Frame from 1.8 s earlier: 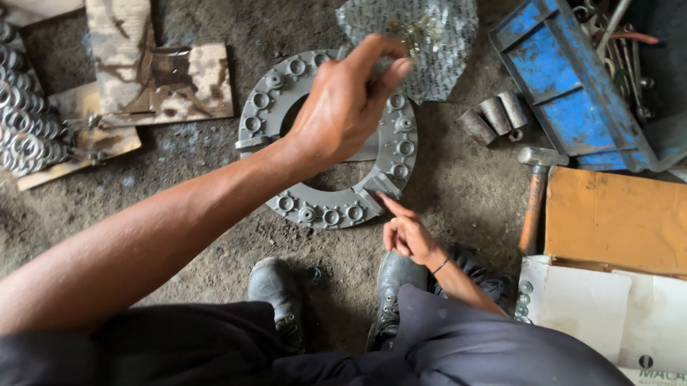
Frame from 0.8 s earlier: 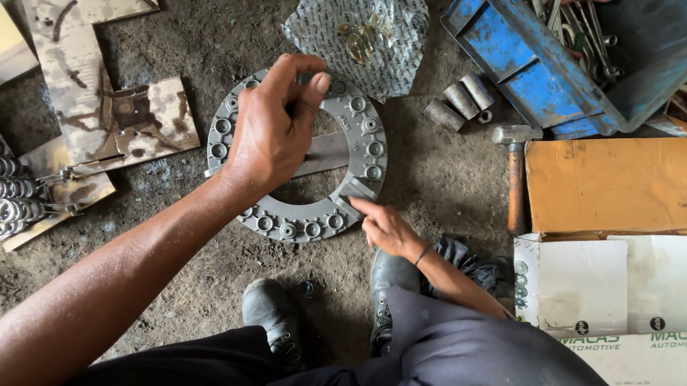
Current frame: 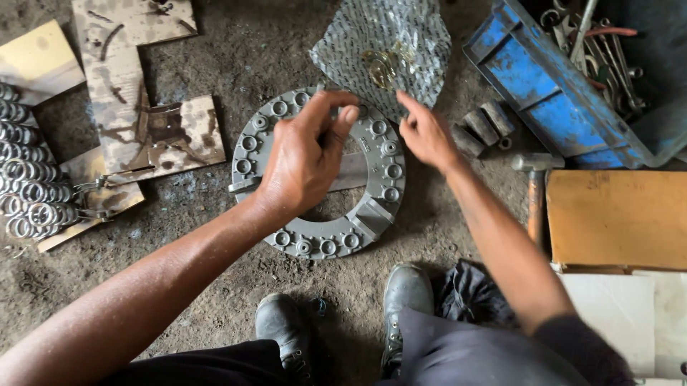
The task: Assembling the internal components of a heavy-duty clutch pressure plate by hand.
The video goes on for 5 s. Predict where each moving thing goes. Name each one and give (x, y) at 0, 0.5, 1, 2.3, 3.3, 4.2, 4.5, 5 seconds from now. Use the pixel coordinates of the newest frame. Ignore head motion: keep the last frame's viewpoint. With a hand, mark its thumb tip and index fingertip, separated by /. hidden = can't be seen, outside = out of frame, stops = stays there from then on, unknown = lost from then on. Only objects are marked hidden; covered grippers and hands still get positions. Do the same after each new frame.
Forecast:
left hand: (347, 111)/(350, 105) (356, 111)/(355, 99) (350, 100)/(352, 98) (357, 106)/(355, 96) (362, 107)/(360, 97) (359, 107)/(357, 98) (360, 112)/(357, 104) (365, 112)/(362, 103)
right hand: (402, 122)/(400, 90) (398, 95)/(376, 80) (416, 142)/(414, 130) (391, 239)/(377, 223) (386, 240)/(377, 219) (399, 229)/(378, 218) (396, 234)/(377, 225) (393, 237)/(375, 221)

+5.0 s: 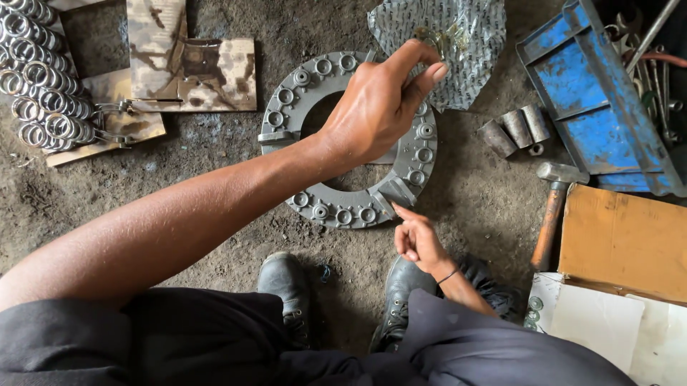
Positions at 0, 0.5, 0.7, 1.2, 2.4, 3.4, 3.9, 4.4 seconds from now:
left hand: (441, 74)/(435, 65) (438, 69)/(430, 58) (437, 67)/(431, 56) (442, 71)/(434, 59) (428, 55)/(421, 55) (439, 34)/(433, 25) (446, 74)/(429, 63) (452, 61)/(430, 47)
right hand: (408, 221)/(391, 202) (411, 225)/(397, 202) (420, 224)/(392, 210) (395, 230)/(374, 213) (446, 91)/(451, 48) (481, 110)/(469, 82) (562, 208)/(543, 184) (599, 334)/(607, 320)

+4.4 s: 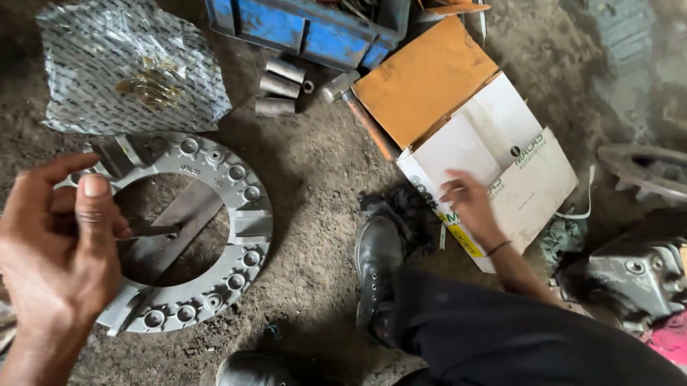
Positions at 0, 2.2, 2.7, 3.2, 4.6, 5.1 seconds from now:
small orange cardboard parts box: (449, 6) outside outside (456, 51) (427, 95) (314, 88)
right hand: (453, 186)/(450, 171) (442, 14)/(439, 11) (463, 1)/outside (470, 92)/(470, 92) (474, 50)/(478, 61) (345, 38)/(327, 32)

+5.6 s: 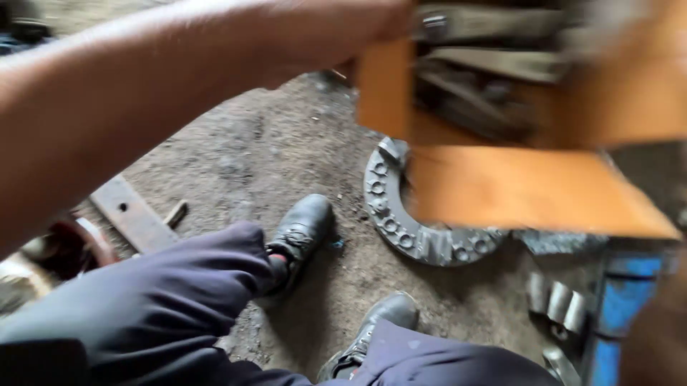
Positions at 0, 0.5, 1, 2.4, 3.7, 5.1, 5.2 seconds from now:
small orange cardboard parts box: (505, 102) (295, 160) (316, 170) stops
metal clutch release lever: (296, 169) (296, 169) (296, 169) (320, 163) (367, 202) stops
left hand: (408, 29)/(399, 44) (250, 153)/(247, 161) (249, 126)/(231, 102) (318, 155)/(318, 159) (359, 201)/(372, 194) stops
right hand: (590, 43)/(591, 83) (331, 137)/(342, 147) (339, 143)/(348, 131) (360, 225)/(359, 216) (381, 215)/(379, 210) (384, 216)/(367, 213) (383, 217)/(366, 214)

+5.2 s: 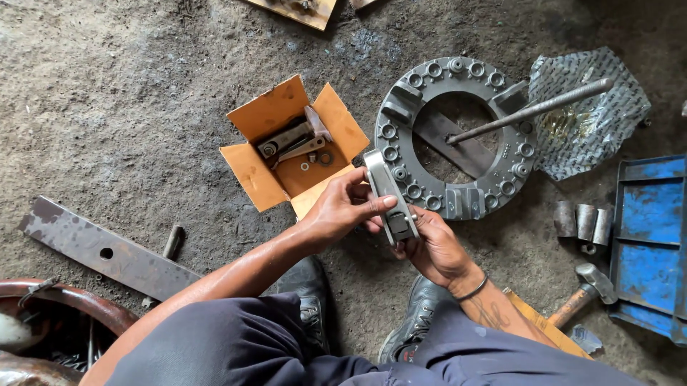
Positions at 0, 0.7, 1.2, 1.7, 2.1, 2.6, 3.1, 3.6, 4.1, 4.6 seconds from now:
metal clutch release lever: (389, 198) (380, 198) (385, 204) (392, 206) (388, 222) (388, 220) (388, 214) (388, 214) stops
left hand: (391, 201)/(391, 187) (384, 195)/(372, 194) (389, 192)/(363, 203) (386, 189)/(361, 190) (374, 234)/(384, 206) (383, 236)/(386, 215) (384, 228)/(386, 207) (384, 230)/(378, 216) stops
right hand: (411, 210)/(390, 210) (414, 213)/(403, 210) (424, 207)/(406, 212) (425, 214)/(398, 207) (416, 219)/(391, 216) (429, 212)/(396, 218) (406, 230)/(392, 217) stops

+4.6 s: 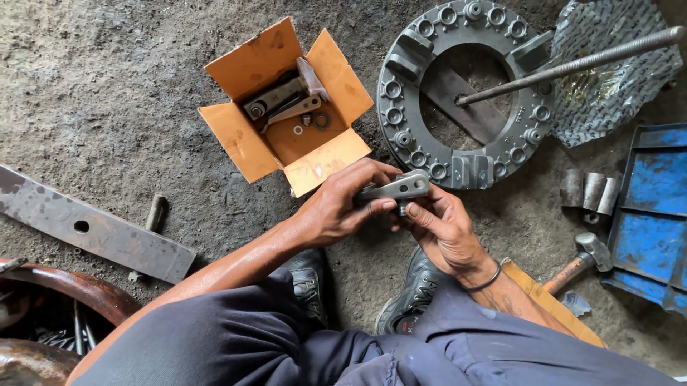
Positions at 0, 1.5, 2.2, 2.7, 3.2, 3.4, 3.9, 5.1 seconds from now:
metal clutch release lever: (395, 189) (413, 229) (408, 228) (406, 236) (408, 238) (405, 235) (389, 200) (385, 200)
left hand: (391, 205)/(385, 188) (377, 239)/(384, 229) (385, 239)/(383, 228) (390, 241)/(384, 232) (392, 244)/(385, 235) (391, 247)/(384, 233) (388, 218)/(379, 203) (384, 221)/(384, 195)
right hand: (412, 206)/(400, 187) (427, 239)/(419, 210) (428, 239)/(424, 215) (429, 244)/(428, 222) (426, 248)/(434, 228) (423, 247)/(428, 220) (416, 214)/(405, 186) (406, 213)/(401, 184)

